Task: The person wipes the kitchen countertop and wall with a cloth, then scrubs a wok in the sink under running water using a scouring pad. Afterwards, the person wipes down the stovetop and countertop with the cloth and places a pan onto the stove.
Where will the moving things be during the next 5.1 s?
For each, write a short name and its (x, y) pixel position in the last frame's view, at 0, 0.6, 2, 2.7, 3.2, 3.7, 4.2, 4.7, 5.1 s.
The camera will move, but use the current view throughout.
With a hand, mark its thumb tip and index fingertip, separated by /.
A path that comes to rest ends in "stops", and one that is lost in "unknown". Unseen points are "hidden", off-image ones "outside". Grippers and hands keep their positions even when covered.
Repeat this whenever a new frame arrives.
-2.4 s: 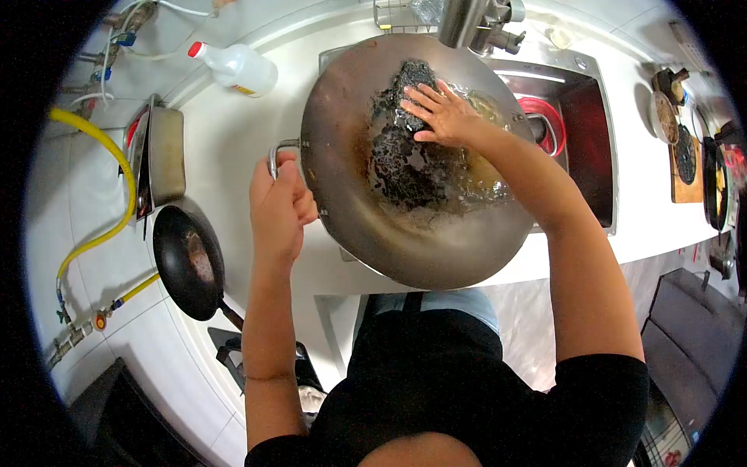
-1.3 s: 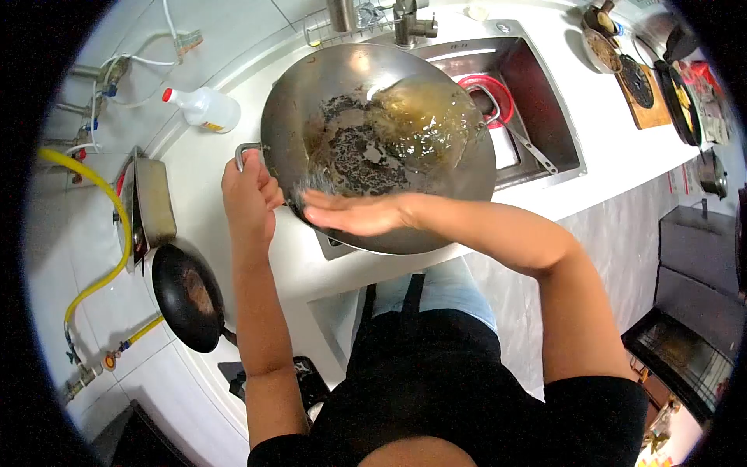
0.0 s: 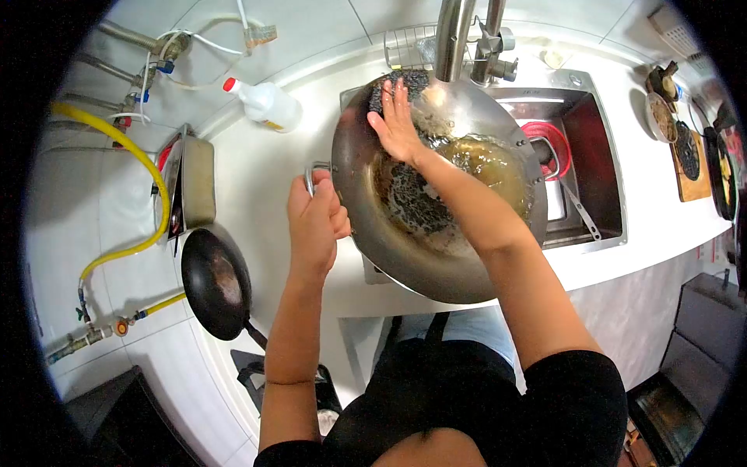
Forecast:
large steel wok: (439, 187) (445, 195) (464, 186) (433, 209) (426, 201) (434, 187) (434, 193) (434, 187) (433, 187)
steel wool scouring pad: (397, 93) (414, 196) (567, 141) (567, 141) (567, 141) (567, 141) hidden hidden hidden
left hand: (326, 179)/(330, 175) (321, 184)/(323, 186) (329, 167)/(340, 159) outside outside (282, 175)/(298, 169) (286, 191)/(302, 186) stops
right hand: (369, 114)/(389, 82) (407, 229)/(397, 204) (532, 149)/(533, 139) (477, 198)/(464, 178) (476, 190)/(471, 172) (524, 139)/(524, 130) (505, 63)/(513, 56) (542, 129)/(538, 118) (540, 136)/(539, 131)

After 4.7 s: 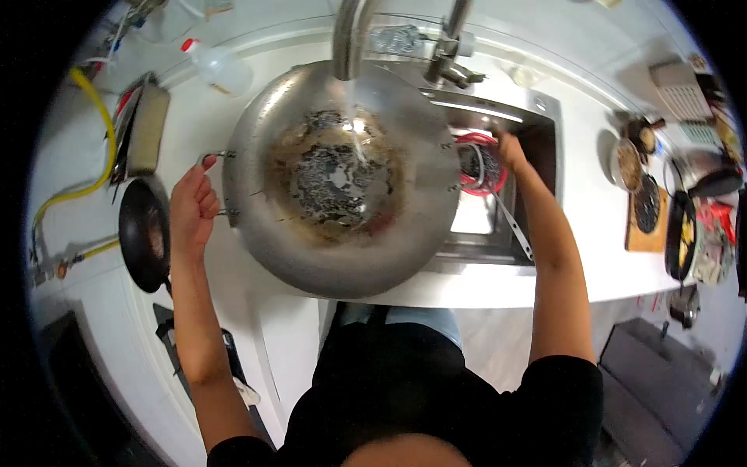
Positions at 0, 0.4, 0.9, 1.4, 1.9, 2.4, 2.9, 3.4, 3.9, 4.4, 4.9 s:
large steel wok: (341, 179) (338, 178) (316, 190) (293, 196) (292, 189) (307, 183) (308, 176) (309, 181) (321, 189) (316, 186) (319, 180)
steel wool scouring pad: hidden hidden (384, 165) (350, 167) (373, 225) (292, 197) (383, 124) (253, 150) (307, 245) (347, 170) (288, 168)
right hand: (489, 142)/(489, 131) (486, 149)/(487, 144) (405, 170)/(402, 139) (344, 160)/(353, 145) (361, 238)/(363, 222) (297, 208)/(283, 198) (382, 132)/(374, 117) (246, 153)/(253, 146) (311, 258)/(305, 248) (347, 187)/(330, 159) (282, 184)/(276, 155)

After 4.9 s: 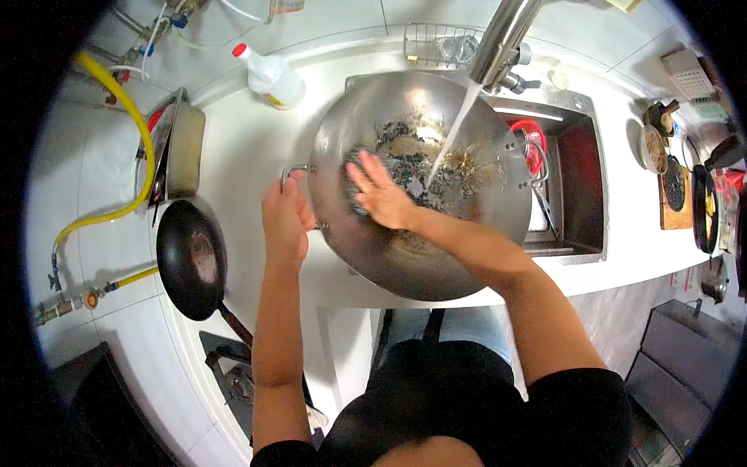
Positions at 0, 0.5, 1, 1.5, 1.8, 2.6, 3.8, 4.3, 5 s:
large steel wok: (420, 184) (422, 185) (428, 189) (435, 194) (433, 191) (428, 181) (450, 198) (431, 185) (413, 188)
steel wool scouring pad: (361, 179) (461, 128) (431, 151) (395, 270) (489, 213) (353, 144) (412, 280) (494, 246) (555, 217)
left hand: (288, 177)/(303, 175) (290, 180)/(303, 177) (294, 178)/(305, 174) (298, 175)/(309, 172) (298, 173)/(310, 171) (298, 176)/(306, 173) (303, 176)/(314, 173) (306, 170)/(317, 168) (327, 119)/(348, 113)
right hand: (360, 194)/(352, 164) (450, 147)/(445, 123) (411, 165)/(417, 137) (380, 272)/(368, 240) (481, 229)/(469, 207) (337, 167)/(339, 131) (390, 273)/(372, 247) (521, 198)/(515, 183) (498, 170)/(497, 161)

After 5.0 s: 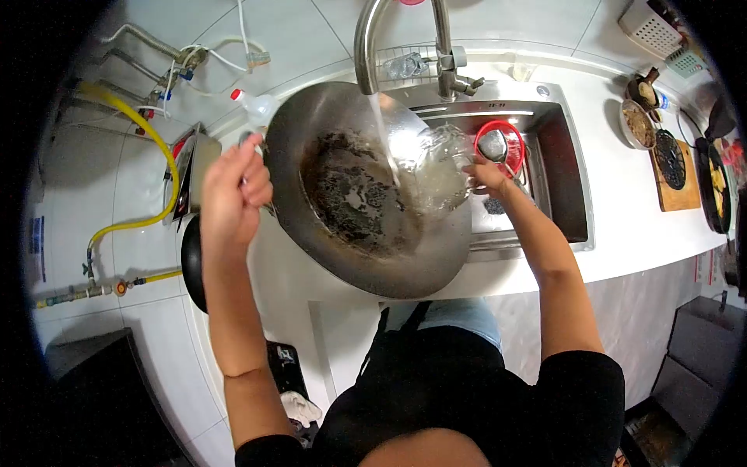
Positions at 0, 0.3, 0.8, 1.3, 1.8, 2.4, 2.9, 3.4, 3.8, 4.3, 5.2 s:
large steel wok: (368, 189) (328, 189) (342, 201) (366, 194) (382, 191) (389, 199) stops
white cleaning cloth: (300, 409) (300, 409) (300, 409) (300, 409) (300, 409) (300, 409) (300, 409) (289, 404) (278, 379) (281, 331) outside
left hand: (247, 143)/(263, 138) (229, 37)/(263, 42) (186, 164)/(210, 154) (268, 179)/(273, 182) (291, 188)/(288, 184) (310, 299)/(302, 290) (372, 429)/(373, 428) outside outside (354, 465)/outside outside
right hand: (462, 169)/(465, 162) (409, 186)/(409, 190) (456, 168)/(451, 156) (502, 149)/(495, 141) (514, 170)/(514, 171) (523, 157)/(532, 147) (291, 400)/(275, 394) (294, 413)/(280, 410) (282, 389)/(267, 385) (281, 339)/(268, 334) outside

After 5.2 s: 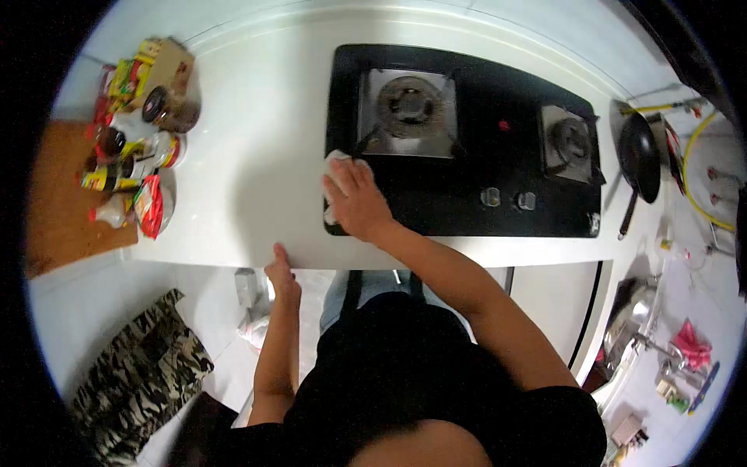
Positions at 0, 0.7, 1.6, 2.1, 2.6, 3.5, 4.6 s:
white cleaning cloth: (341, 183) (413, 194) (330, 81) (366, 185) (394, 187) (470, 169) (477, 141)
left hand: (275, 242)/(282, 250) (278, 242)/(281, 250) (283, 245)/(283, 254) (278, 242)/(284, 246) (276, 243)/(282, 246) (277, 249)/(284, 255) (310, 248)/(323, 263)
right hand: (336, 205)/(330, 178) (401, 210)/(404, 185) (310, 95)/(322, 69) (368, 205)/(362, 174) (378, 206)/(376, 182) (479, 186)/(461, 189) (485, 151)/(473, 133)

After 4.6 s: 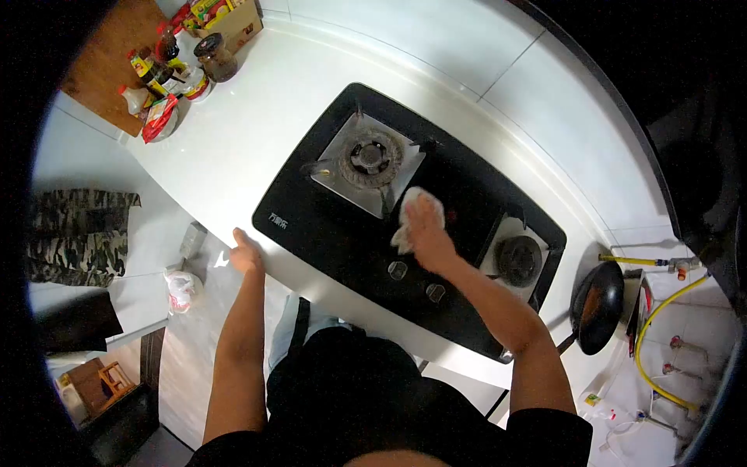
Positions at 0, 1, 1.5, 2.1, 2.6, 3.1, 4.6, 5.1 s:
white cleaning cloth: (418, 217) (447, 145) (308, 105) (394, 92) (444, 129) (496, 156) (513, 168) (470, 139)
right hand: (417, 227)/(414, 206) (455, 156)/(434, 138) (314, 110)/(290, 111) (395, 103)/(387, 82) (440, 141)/(435, 127) (490, 167)/(487, 145) (517, 183)/(505, 161) (474, 152)/(459, 138)

